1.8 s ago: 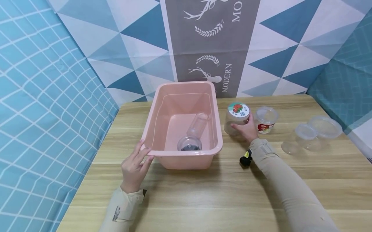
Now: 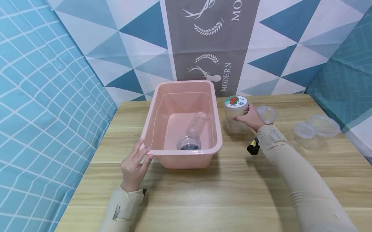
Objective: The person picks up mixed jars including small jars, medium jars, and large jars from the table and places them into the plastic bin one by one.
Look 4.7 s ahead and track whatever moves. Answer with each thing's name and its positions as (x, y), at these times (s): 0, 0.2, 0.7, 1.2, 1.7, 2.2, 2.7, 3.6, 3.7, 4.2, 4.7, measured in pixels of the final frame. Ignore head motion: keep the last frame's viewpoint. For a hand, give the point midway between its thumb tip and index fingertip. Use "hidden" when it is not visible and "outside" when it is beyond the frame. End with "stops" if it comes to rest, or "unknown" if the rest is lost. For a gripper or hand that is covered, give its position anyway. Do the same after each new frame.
large clear jar with printed white lid: (236, 114) (236, 113) (239, 111) (237, 107) (236, 100) (235, 94) (235, 89) (225, 88) (224, 88) (219, 91) (210, 91)
right hand: (237, 110) (236, 110) (239, 105) (236, 100) (236, 94) (234, 88) (234, 83) (223, 82) (221, 82) (215, 86) (205, 87)

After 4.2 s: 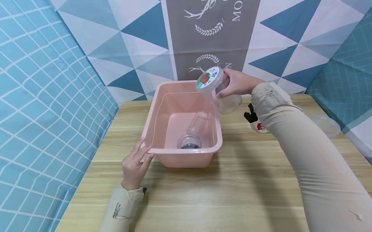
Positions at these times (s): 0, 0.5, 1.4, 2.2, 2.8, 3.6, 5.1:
large clear jar with printed white lid: (219, 90) (210, 91) (188, 101) (182, 103) (185, 107) (187, 122) (180, 113)
right hand: (215, 86) (206, 86) (180, 96) (174, 99) (176, 105) (178, 106) (218, 105)

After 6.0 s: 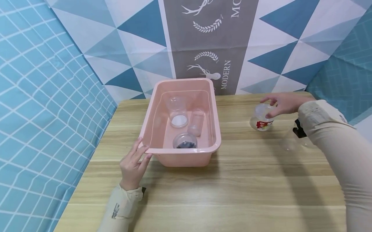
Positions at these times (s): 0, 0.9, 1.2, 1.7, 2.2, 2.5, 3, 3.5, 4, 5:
tall clear jar with translucent lid: (292, 139) (292, 139) (292, 139) (292, 139) (297, 137) (296, 137) (294, 137) (295, 134) (299, 120) (272, 110)

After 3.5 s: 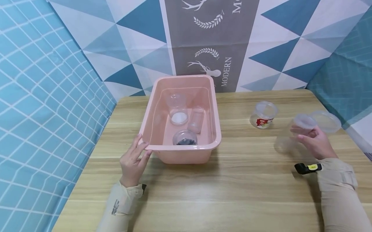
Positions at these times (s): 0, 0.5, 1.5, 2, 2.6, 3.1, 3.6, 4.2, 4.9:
tall clear jar with translucent lid: (296, 132) (300, 118) (274, 108) (255, 107) (226, 106) (193, 101) (184, 96) (183, 109) (180, 114)
right hand: (297, 128) (300, 113) (273, 106) (251, 106) (219, 104) (188, 99) (178, 95) (173, 108) (172, 114)

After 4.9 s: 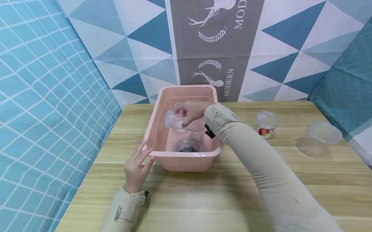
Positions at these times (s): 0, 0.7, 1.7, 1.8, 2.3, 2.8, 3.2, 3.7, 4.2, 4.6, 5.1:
tall clear jar with translucent lid: (184, 121) (184, 133) stops
right hand: (176, 121) (180, 116) (227, 110) (233, 110) (254, 106) (273, 110) (274, 118) (271, 119) (269, 120) (268, 120) (271, 116)

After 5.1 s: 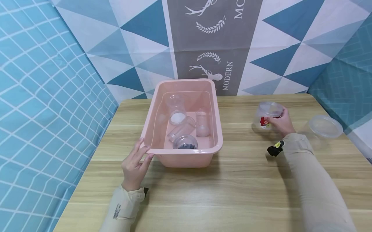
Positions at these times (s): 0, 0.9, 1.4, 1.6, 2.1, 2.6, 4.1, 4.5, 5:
short clear jar with red label: (267, 115) (269, 94) (258, 88) (254, 86) (243, 89) (235, 94) (186, 106) (181, 110) (174, 123)
right hand: (271, 111) (270, 88) (259, 80) (253, 79) (237, 88) (229, 92) (176, 105) (170, 108) (162, 104)

